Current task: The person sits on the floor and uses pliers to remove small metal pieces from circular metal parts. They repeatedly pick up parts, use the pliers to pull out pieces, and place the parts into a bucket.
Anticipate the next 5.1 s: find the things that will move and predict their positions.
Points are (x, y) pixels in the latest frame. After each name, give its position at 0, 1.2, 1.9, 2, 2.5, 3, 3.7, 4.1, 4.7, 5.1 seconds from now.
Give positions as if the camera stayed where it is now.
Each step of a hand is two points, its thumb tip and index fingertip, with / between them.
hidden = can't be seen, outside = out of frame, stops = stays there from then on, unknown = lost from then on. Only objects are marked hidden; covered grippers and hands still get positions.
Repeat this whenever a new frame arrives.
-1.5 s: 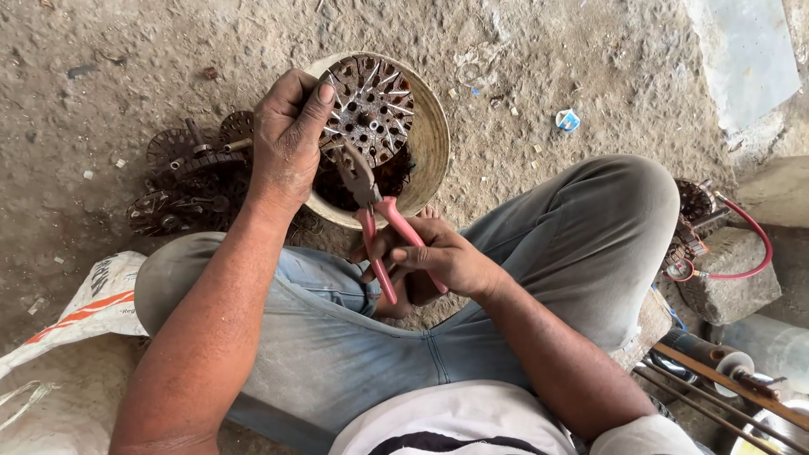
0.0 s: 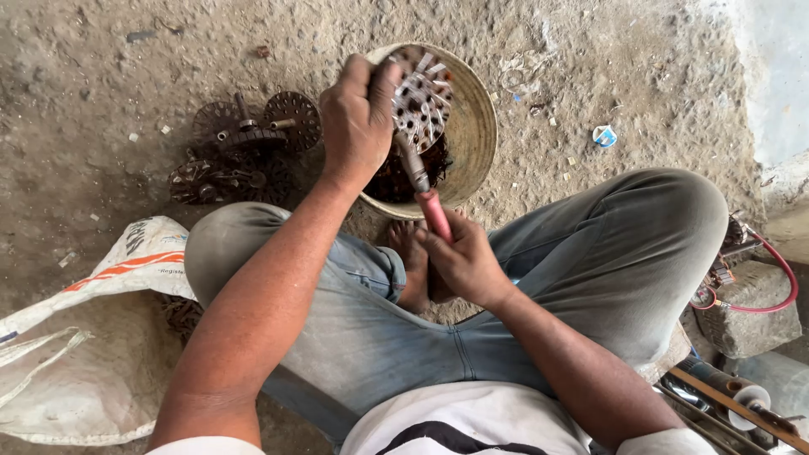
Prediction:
red-handled pliers: (427, 200) (418, 215) (424, 220) (439, 213) (415, 211) (422, 209) (406, 229) (434, 201) (442, 187) (453, 182)
bare slotted metal stator disc: (415, 99) (406, 92) (366, 57) (362, 61) (394, 84) (419, 101) (389, 71) (380, 66) (389, 74) (407, 93)
left hand: (391, 72)/(384, 88) (382, 59)/(370, 82) (321, 13)/(322, 48) (309, 15)/(314, 52) (360, 40)/(355, 69) (402, 66)/(387, 90) (363, 33)/(363, 49) (329, 20)/(325, 61) (347, 33)/(338, 72) (370, 47)/(361, 84)
right hand: (421, 233)/(419, 211) (423, 252)/(412, 239) (421, 247)/(418, 248) (429, 235)/(428, 237) (424, 247)/(410, 239) (430, 241)/(409, 230) (413, 258)/(418, 270) (432, 233)/(430, 237) (448, 222)/(427, 217) (470, 213)/(438, 221)

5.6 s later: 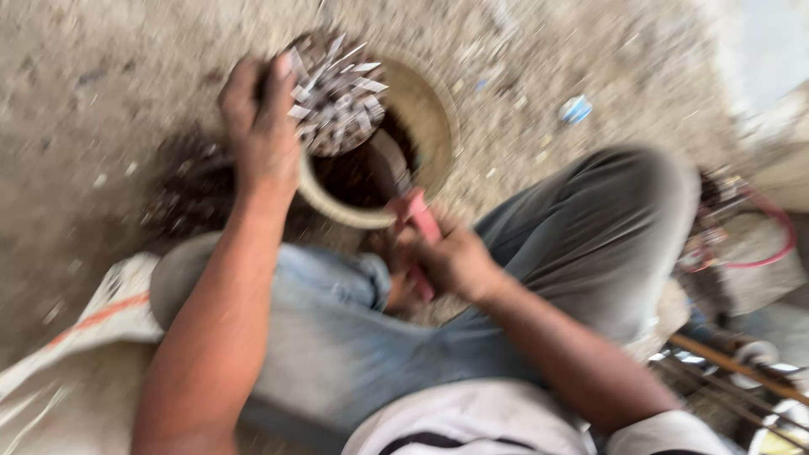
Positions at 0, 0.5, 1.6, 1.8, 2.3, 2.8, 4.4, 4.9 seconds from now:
red-handled pliers: (407, 206) (408, 199) (431, 211) (422, 205) (421, 198) (517, 161) (606, 236) (606, 236)
bare slotted metal stator disc: (334, 96) (282, 99) (281, 67) (192, 80) (128, 135) stops
left hand: (276, 66)/(282, 82) (280, 74)/(279, 102) (212, 76)/(216, 108) (124, 100)/(132, 117) (156, 70)/(156, 69) (237, 89)/(235, 95) (298, 77)/(296, 85) (308, 80)/(293, 70)
right hand: (406, 241)/(403, 233) (396, 222)/(403, 224) (431, 224)/(424, 234) (425, 219)/(415, 230) (421, 213)/(413, 222) (505, 182)/(486, 191) (673, 194)/(672, 199) (668, 217)/(678, 219)

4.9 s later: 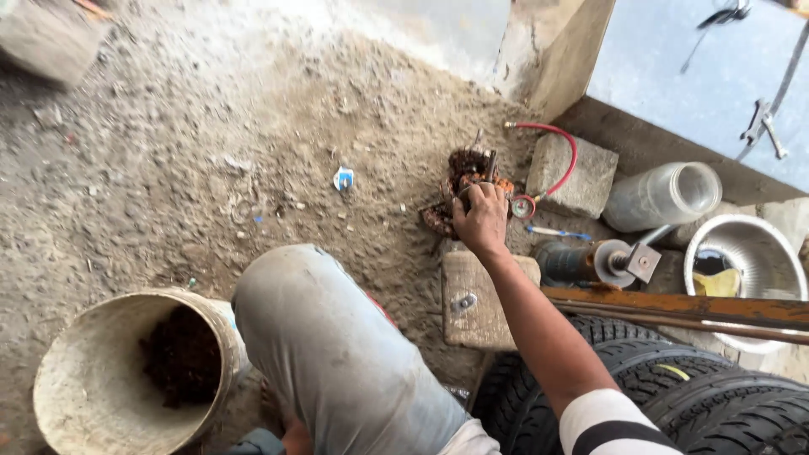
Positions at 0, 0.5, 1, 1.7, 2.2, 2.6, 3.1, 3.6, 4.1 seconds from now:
copper-wound stator with shaft: (470, 166) (470, 166) (470, 166) (470, 166) (470, 166) (467, 168) (463, 170) (459, 173) (405, 173)
left hand: (37, 357)/(28, 352) (75, 367)/(44, 352) (69, 414)/(46, 379) (61, 436)/(43, 405) (95, 439)/(54, 405) (116, 434)/(85, 413) (124, 432)/(94, 399) (112, 453)/(80, 422) outside/(84, 419)
right hand: (457, 204)/(466, 200) (378, 280)/(381, 277) (335, 312)/(339, 308) (360, 307)/(363, 304) (375, 277)/(377, 278) (450, 172)/(453, 152) (456, 156)/(464, 137) (473, 158)/(472, 159) (413, 165)/(418, 149)

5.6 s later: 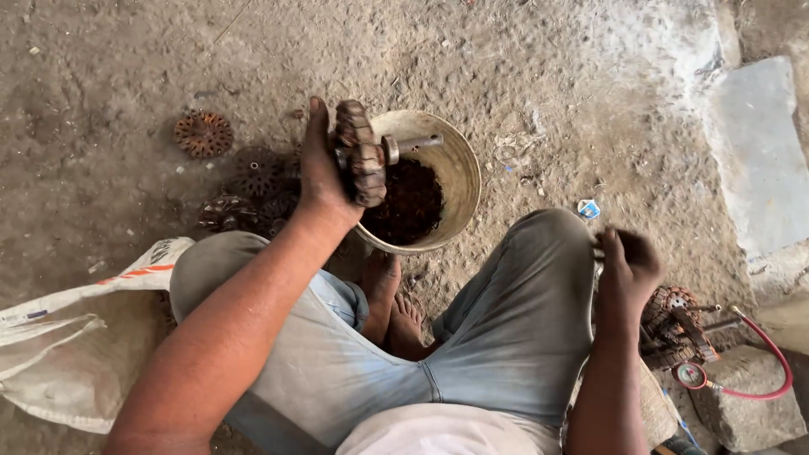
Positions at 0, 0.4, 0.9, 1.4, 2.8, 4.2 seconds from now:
red-handled pliers: hidden hidden hidden hidden (480, 234) (456, 241)
copper-wound stator with shaft: (360, 153) (405, 149) (424, 139) hidden (457, 150) (393, 153)
left hand: (310, 91)/(342, 129) (300, 101)/(354, 121) (295, 138)/(358, 153) unknown
right hand: (609, 224)/(610, 217) (525, 308)/(525, 305) (527, 298)/(527, 295) (595, 274)/(595, 270) (482, 260)/(480, 243) (450, 285)/(447, 278)

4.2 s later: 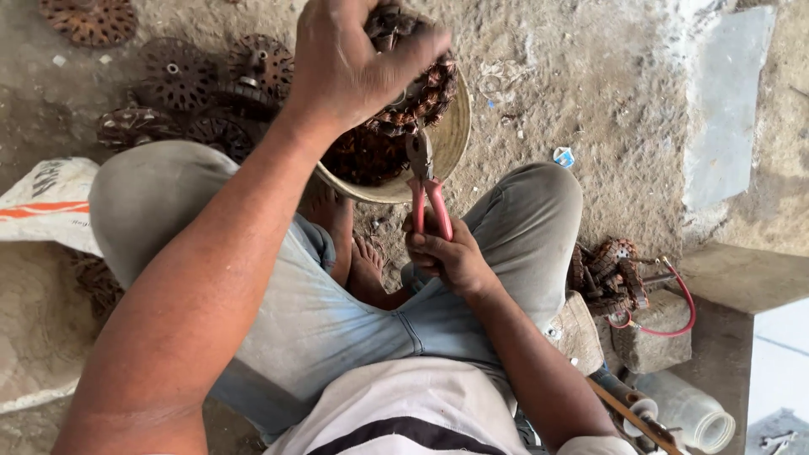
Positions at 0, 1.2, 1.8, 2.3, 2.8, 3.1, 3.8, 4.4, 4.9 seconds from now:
red-handled pliers: (426, 187) (451, 172) (424, 181) (430, 163) (438, 159) (424, 169) (372, 199) (464, 205) (468, 217)
copper-wound stator with shaft: (407, 76) (395, 52) (384, 68) (405, 118) (398, 70) (389, 75) (398, 108) (409, 114) (405, 138)
left hand: (434, 44)/(411, 3) outside/(339, 10) outside/(322, 36) (442, 93)/(407, 61) (417, 12)/(379, 25) (407, 21)/(370, 36) (391, 18)/(404, 66) (432, 19)/(429, 72) (450, 77)/(418, 115)
right hand: (414, 238)/(410, 229) (434, 222)/(437, 217) (412, 238)/(409, 204) (426, 200)/(444, 178) (427, 214)/(416, 195) (432, 242)/(400, 185) (393, 265)/(379, 216) (466, 257)/(461, 203) (470, 257)/(470, 216)

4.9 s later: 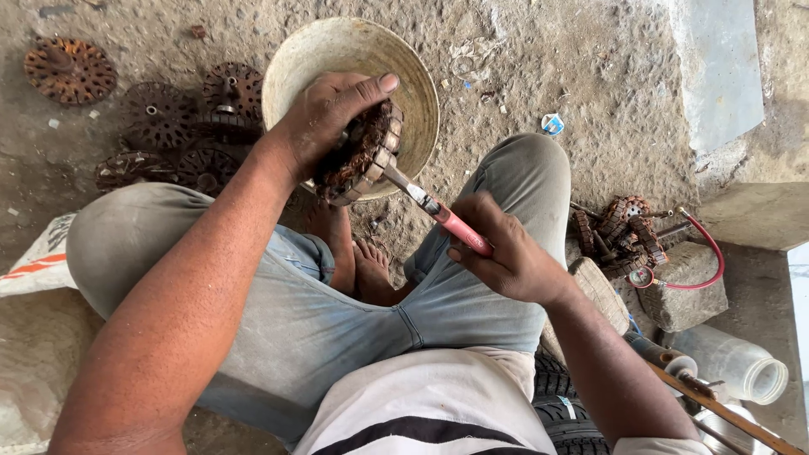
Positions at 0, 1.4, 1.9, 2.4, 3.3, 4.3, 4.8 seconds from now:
red-handled pliers: (441, 215) (378, 199) (386, 200) (381, 196) (378, 199) (373, 203) (418, 205)
copper-wound stator with shaft: (360, 153) (333, 97) (294, 117) (308, 127) (315, 133) (302, 107) (312, 135)
left hand: (385, 87)/(371, 128) (271, 12)/(275, 72) (220, 14)/(249, 35) (257, 42)/(271, 65) (272, 51)/(276, 101) (259, 10)/(272, 48) (304, 30)/(321, 81)
right hand: (451, 253)/(443, 214) (376, 273)/(364, 250) (369, 257)/(361, 241) (372, 254)/(353, 233) (371, 254)/(347, 231) (384, 257)/(371, 233) (424, 241)/(419, 227)

